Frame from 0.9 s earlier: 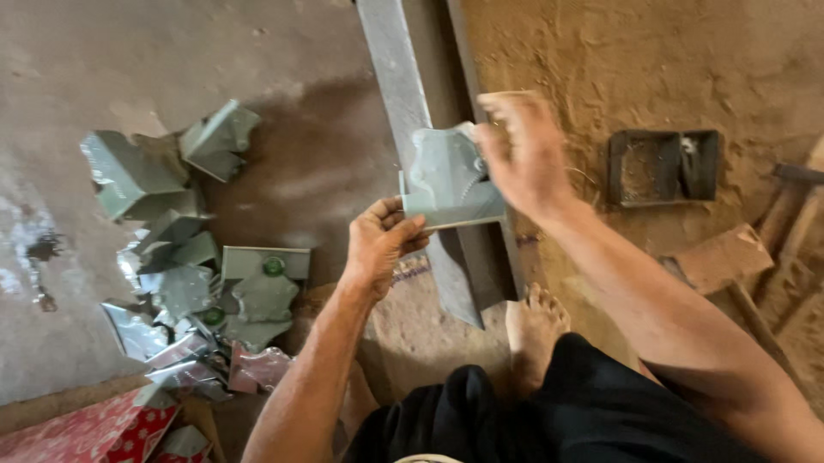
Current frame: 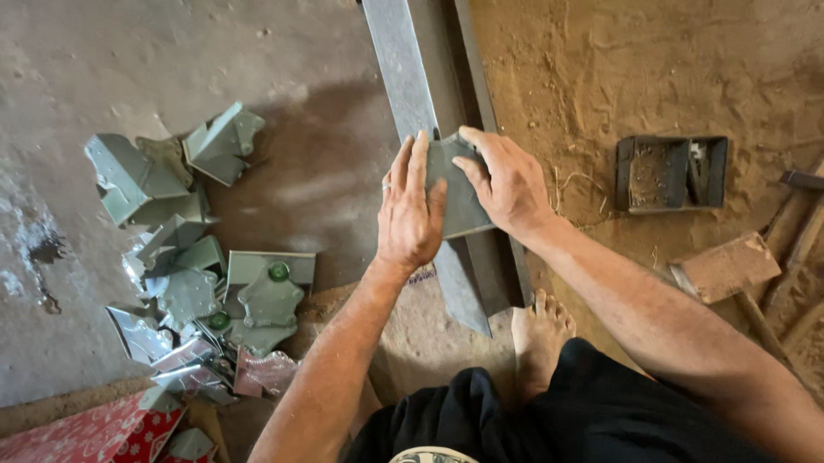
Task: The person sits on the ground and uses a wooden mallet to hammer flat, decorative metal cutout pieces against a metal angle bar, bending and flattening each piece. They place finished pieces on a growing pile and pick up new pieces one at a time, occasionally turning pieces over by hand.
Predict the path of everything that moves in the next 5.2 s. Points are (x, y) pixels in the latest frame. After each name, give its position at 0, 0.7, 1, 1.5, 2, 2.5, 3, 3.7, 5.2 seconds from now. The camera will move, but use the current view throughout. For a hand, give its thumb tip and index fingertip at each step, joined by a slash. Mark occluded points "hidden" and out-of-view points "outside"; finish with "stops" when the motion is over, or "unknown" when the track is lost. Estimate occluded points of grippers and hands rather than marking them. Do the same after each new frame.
grey-green metal corner piece: (453, 186) (452, 186) (235, 135) (129, 165) stops
metal corner piece with green knob: (270, 288) (270, 288) (270, 288) (298, 262) (345, 196) (238, 205) (459, 192) (457, 201) (197, 153)
left hand: (445, 184)/(419, 133) (454, 194)/(407, 141) (219, 146)/(162, 124) (304, 237)/(302, 201) (310, 227)/(306, 206) (199, 229)/(187, 199) (437, 230)/(415, 183) (442, 198)/(421, 151) (339, 210)/(300, 164)
right hand: (459, 161)/(467, 133) (478, 135)/(469, 120) (515, 134)/(508, 126) (535, 133)/(528, 126) (551, 114)/(541, 110) (532, 117)/(526, 117) (464, 161)/(480, 129) (456, 171)/(466, 140) (522, 141)/(519, 137)

